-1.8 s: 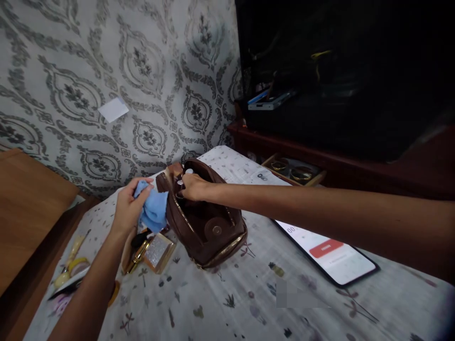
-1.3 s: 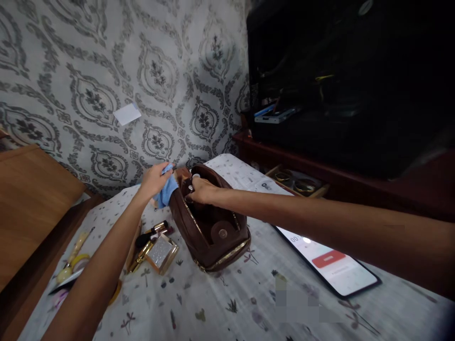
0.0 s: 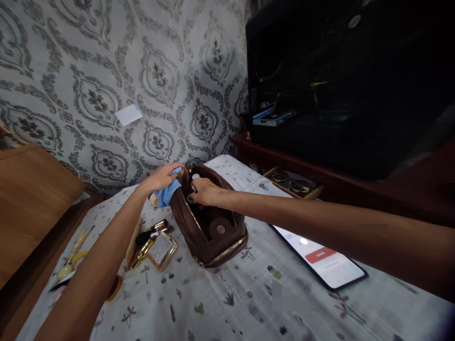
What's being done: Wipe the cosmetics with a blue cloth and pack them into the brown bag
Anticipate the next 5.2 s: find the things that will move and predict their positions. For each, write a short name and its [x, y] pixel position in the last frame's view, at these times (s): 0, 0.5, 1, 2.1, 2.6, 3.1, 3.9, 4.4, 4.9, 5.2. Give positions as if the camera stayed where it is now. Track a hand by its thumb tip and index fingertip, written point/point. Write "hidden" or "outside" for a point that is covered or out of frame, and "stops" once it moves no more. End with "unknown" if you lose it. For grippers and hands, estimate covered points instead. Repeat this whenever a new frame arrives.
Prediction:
blue cloth: [167, 192] [166, 191] [163, 195] [156, 244] [164, 239] [164, 238] [158, 253] [157, 256] [157, 258] [162, 258]
dark bottle with silver cap: [193, 194] [193, 196] [205, 190] [205, 198] [206, 197] [207, 196] [207, 194] stops
left hand: [177, 174]/[185, 167] [176, 172]/[183, 168] [159, 176]/[169, 170] [152, 222]/[162, 215] [161, 220]/[171, 214] [162, 217]/[173, 210] [155, 230]/[165, 226] [155, 232]/[164, 229] [157, 236]/[165, 232] [156, 245]/[165, 241]
right hand: [192, 198]/[192, 195] [193, 194]/[191, 189] [207, 189]/[203, 186] [203, 198]/[201, 194] [205, 192]/[201, 189] [203, 190]/[200, 186] [206, 187]/[202, 184] [205, 190]/[202, 188] [204, 188]/[202, 185] [203, 188]/[195, 177]

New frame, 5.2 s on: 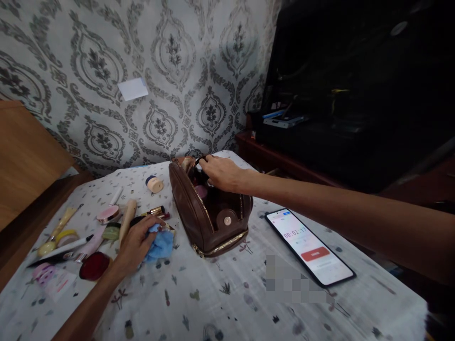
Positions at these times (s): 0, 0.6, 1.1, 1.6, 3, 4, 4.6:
left hand: [155, 230]/[165, 227] [153, 229]/[158, 230] stops
right hand: [211, 178]/[203, 166] [209, 179]/[203, 171] [205, 179]/[202, 176] [208, 185]/[200, 168] [210, 181]/[211, 178] [211, 191]/[209, 189] [217, 181]/[212, 178]

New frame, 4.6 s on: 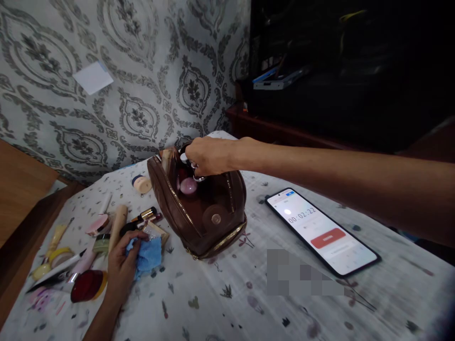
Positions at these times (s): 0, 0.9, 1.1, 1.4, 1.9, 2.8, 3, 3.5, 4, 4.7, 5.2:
right hand: [199, 173]/[194, 170] [195, 170]/[190, 167] [195, 165]/[195, 163] [194, 167]/[193, 163] [191, 169]/[191, 169] [190, 182]/[190, 173] [196, 176]/[194, 174] [193, 167]/[191, 165] [197, 165]/[190, 165] [192, 161]/[189, 164] [192, 164]/[189, 167]

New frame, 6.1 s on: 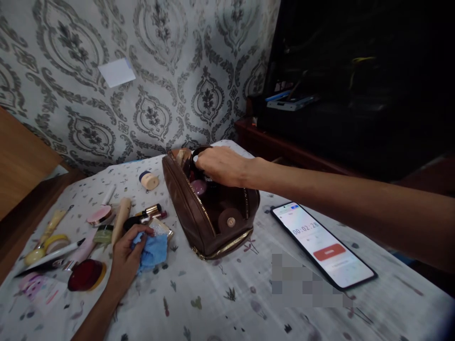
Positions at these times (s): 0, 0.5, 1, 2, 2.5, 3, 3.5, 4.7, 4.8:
blue cloth: [154, 249] [153, 249] [153, 249] hidden hidden hidden [112, 248] hidden hidden
left hand: [146, 231]/[152, 233] [145, 232]/[151, 234] [146, 232]/[151, 233] [145, 232]/[151, 233] [145, 236]/[150, 233] [141, 238]/[148, 236] [100, 231]/[109, 223] [98, 239]/[97, 246] [98, 248]/[98, 254]
right hand: [206, 168]/[202, 170] [202, 173]/[200, 173] [200, 176]/[202, 170] [201, 172]/[194, 164] unknown

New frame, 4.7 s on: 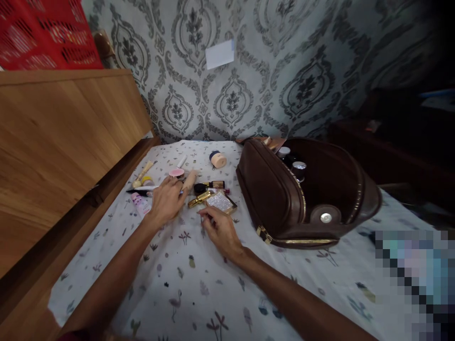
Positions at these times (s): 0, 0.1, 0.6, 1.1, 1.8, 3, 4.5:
blue cloth: hidden hidden [155, 226] [181, 224] [203, 211] [200, 209] [208, 209]
square gold glitter compact: [220, 202] [220, 202] [214, 203] [214, 205] [219, 214] [221, 216] [218, 218]
left hand: [185, 188]/[181, 193] [185, 194]/[182, 199] [186, 225]/[185, 232] [193, 215]/[188, 225] [199, 195]/[207, 201] [202, 205]/[207, 195] [197, 217]/[216, 206]
right hand: [206, 218]/[197, 217] [207, 217]/[197, 216] [211, 215]/[213, 194] [211, 214]/[213, 194] [209, 218]/[209, 201] [226, 199]/[210, 202] [204, 236]/[208, 199]

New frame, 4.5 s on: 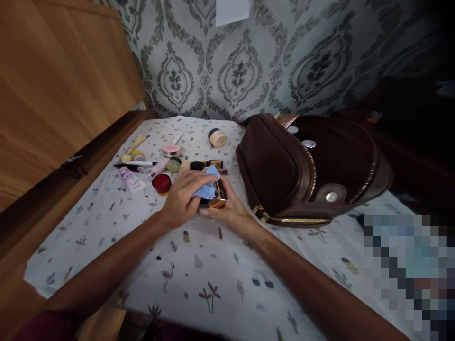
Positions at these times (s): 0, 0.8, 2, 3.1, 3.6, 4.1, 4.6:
blue cloth: [208, 184] [209, 187] [202, 183] [189, 183] [195, 188] [190, 184] [199, 183]
square gold glitter compact: [216, 195] [220, 191] [226, 182] [210, 187] [215, 185] [211, 183] [210, 193]
left hand: [196, 192]/[217, 180] [201, 194]/[220, 180] [204, 184]/[206, 162] [198, 176]/[195, 165] [208, 189]/[204, 173] [202, 180]/[198, 172] [197, 189]/[208, 177]
right hand: [203, 210]/[208, 173] [226, 173]/[210, 178] [231, 174]/[226, 171] [217, 193]/[214, 185] [214, 191]/[215, 178] [205, 196]/[210, 179] [209, 192]/[206, 188]

